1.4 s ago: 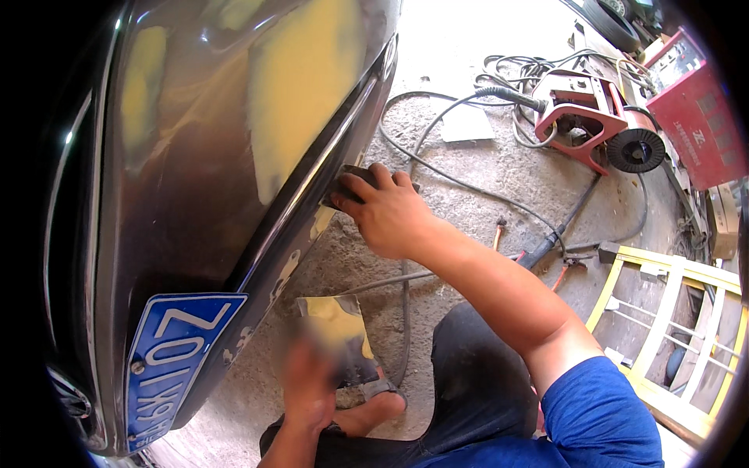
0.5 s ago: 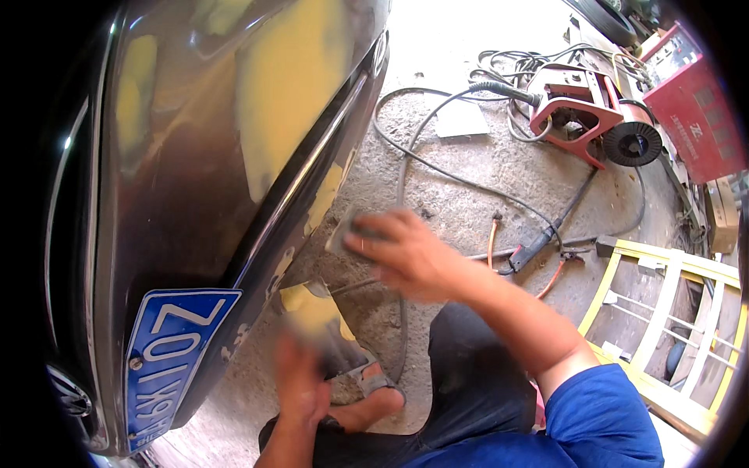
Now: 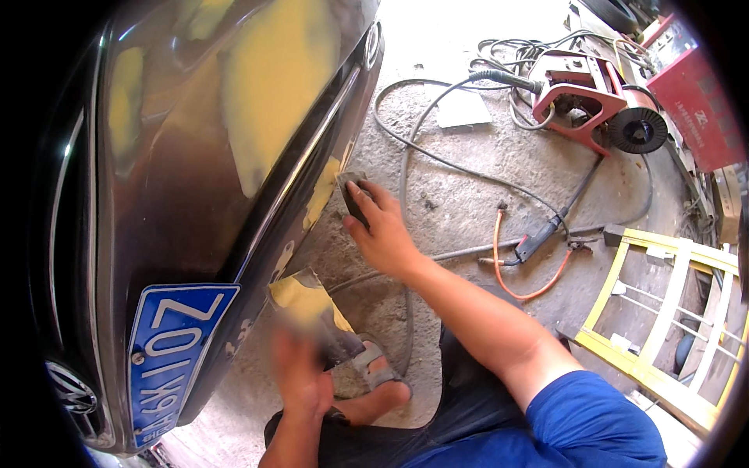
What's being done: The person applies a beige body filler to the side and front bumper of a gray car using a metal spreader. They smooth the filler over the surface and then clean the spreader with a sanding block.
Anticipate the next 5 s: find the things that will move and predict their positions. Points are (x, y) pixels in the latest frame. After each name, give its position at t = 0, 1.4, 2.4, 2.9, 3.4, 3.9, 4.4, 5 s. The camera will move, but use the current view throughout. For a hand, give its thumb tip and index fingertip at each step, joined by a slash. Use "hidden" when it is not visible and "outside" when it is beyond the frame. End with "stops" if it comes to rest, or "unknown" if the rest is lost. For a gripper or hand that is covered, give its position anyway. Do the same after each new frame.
wide dark metal spreader: (315, 318) (309, 306) (375, 291) (367, 336) (339, 294) (328, 302) (308, 324) (302, 324)
metal spreader with black grip: (356, 198) (386, 272) (415, 315) (409, 332) (420, 238) (408, 227) (328, 216) (327, 216)
left hand: (311, 338)/(295, 312) (308, 329)/(289, 305) (363, 337)/(361, 306) (355, 335)/(360, 303) (331, 311)/(327, 282) (324, 320)/(314, 294) (307, 346)/(290, 318) (302, 348)/(282, 313)
right hand: (350, 225)/(352, 189) (401, 303)/(385, 272) (415, 311)/(405, 271) (468, 346)/(421, 353) (427, 285)/(420, 246) (410, 256)/(402, 217) (338, 249)/(319, 219) (336, 250)/(317, 218)

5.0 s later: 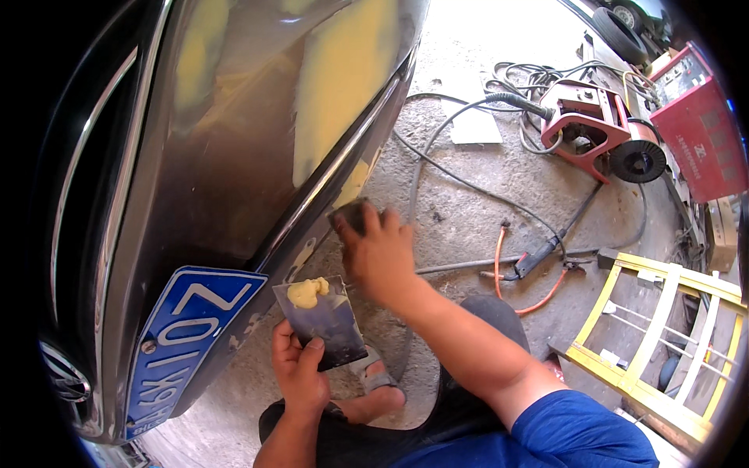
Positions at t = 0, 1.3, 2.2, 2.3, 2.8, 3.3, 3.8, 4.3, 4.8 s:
metal spreader with black grip: (350, 218) (337, 253) outside hidden hidden hidden hidden hidden hidden
right hand: (355, 252)/(339, 218) (346, 284)/(333, 252) outside/(587, 458) unknown

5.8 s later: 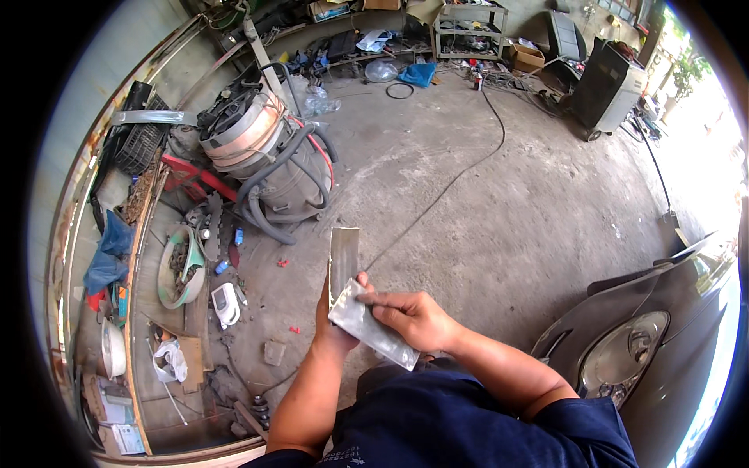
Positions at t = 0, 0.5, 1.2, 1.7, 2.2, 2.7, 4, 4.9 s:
wide dark metal spreader: (344, 262) (327, 255) (299, 187) (259, 186) (322, 150) (318, 147) (334, 144) (331, 147)
metal spreader with black grip: (372, 324) (347, 239) (358, 195) (520, 187) (378, 214) (355, 203) (356, 194) (358, 194)
left hand: (339, 274)/(354, 274) (321, 237)/(345, 229) (294, 192)/(296, 174) (253, 193)/(249, 177) (315, 166)/(312, 146) (317, 168)/(315, 146) (312, 157)/(336, 142) (327, 166)/(331, 145)
right hand: (377, 312)/(361, 300) (355, 222)/(349, 213) (362, 186)/(367, 174) (525, 180)/(533, 170) (386, 211)/(379, 198) (362, 192)/(352, 181) (364, 190)/(355, 174) (365, 187)/(357, 173)

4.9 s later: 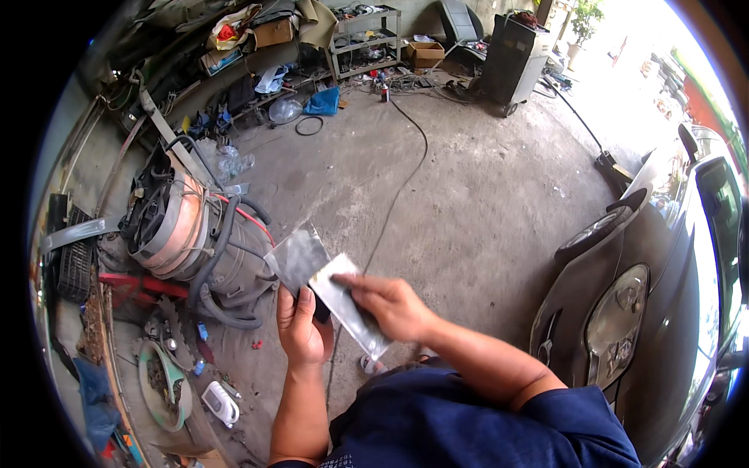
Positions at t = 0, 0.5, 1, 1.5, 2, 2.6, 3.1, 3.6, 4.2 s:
wide dark metal spreader: (300, 264) (300, 275) (310, 288) (311, 264) (307, 300) (331, 316) (333, 324) (305, 303) (258, 276)
metal spreader with black grip: (350, 305) (356, 289) (353, 308) (328, 316) (339, 310) (344, 285) (334, 281) (328, 274) (314, 345)
left hand: (306, 292)/(297, 259) (302, 297)/(300, 265) (300, 307)/(306, 275) (298, 297)/(311, 272) (290, 297)/(312, 267) (307, 320)/(325, 304) (324, 332)/(337, 311) (288, 310)/(303, 281) (258, 303)/(252, 272)
right hand: (356, 296)/(338, 280) (367, 284)/(342, 266) (360, 304)/(336, 285) (334, 301)/(310, 281) (349, 303)/(327, 282) (352, 284)/(324, 267) (342, 280)/(319, 256) (335, 259)/(321, 236) (316, 336)/(302, 316)

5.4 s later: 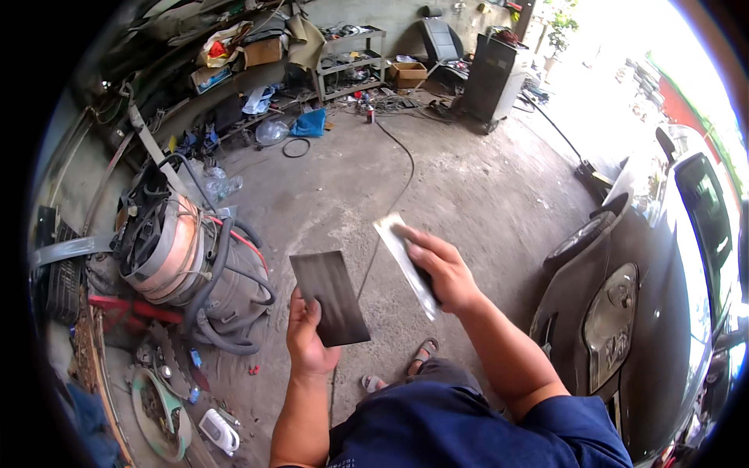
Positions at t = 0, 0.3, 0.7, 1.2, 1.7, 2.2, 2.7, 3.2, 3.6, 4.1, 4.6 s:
wide dark metal spreader: (330, 297) (349, 257) (428, 220) (424, 170) (411, 159) (432, 155) (454, 148) (468, 157) (456, 151) (446, 159) (461, 164)
metal spreader with black grip: (407, 266) (415, 308) (459, 217) (472, 188) (443, 135) (472, 153) (472, 160) (498, 198) (494, 194) (498, 186) (485, 167)
left hand: (314, 299)/(318, 273) (334, 245)/(363, 229) (428, 208)/(432, 203) (402, 157)/(436, 166) (404, 138)/(422, 156) (427, 149)/(434, 145) (456, 150)/(456, 139) (468, 153)/(473, 149) (456, 149)/(458, 140) (447, 158)/(448, 148) (465, 164)/(464, 157)
right hand: (412, 266)/(396, 247) (418, 300)/(394, 288) (465, 203)/(444, 193) (475, 182)/(464, 171) (446, 141)/(440, 120) (474, 159)/(481, 142) (478, 185)/(475, 158) (502, 190)/(500, 188) (499, 185)/(499, 192) (501, 183)/(509, 186) (479, 175)/(482, 166)

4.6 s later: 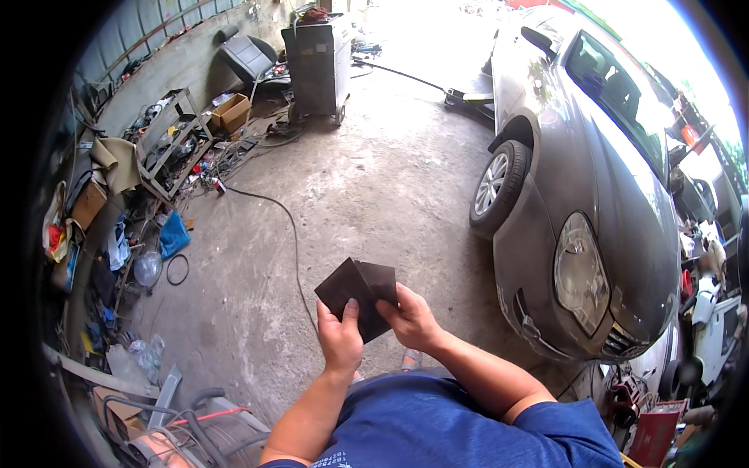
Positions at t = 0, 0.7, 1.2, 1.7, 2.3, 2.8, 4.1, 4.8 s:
wide dark metal spreader: (349, 300) (340, 288) (333, 294) (343, 296) (343, 297) (316, 297) (375, 317) (409, 305)
metal spreader with black grip: (379, 287) (372, 290) (361, 303) (373, 305) (406, 321) (388, 325) (417, 316) (474, 327)
left hand: (353, 299)/(344, 282) (343, 289)/(330, 270) (331, 297)/(319, 278) (339, 298)/(326, 278) (339, 293)/(337, 275) (313, 293)/(305, 277) (395, 289)/(393, 295) (436, 291)/(425, 297)
right hand: (379, 303)/(375, 287) (382, 311)/(371, 283) (382, 327)/(366, 299) (388, 329)/(378, 295) (403, 314)/(403, 305) (386, 319)/(398, 313) (416, 313)/(427, 310) (482, 320)/(481, 329)

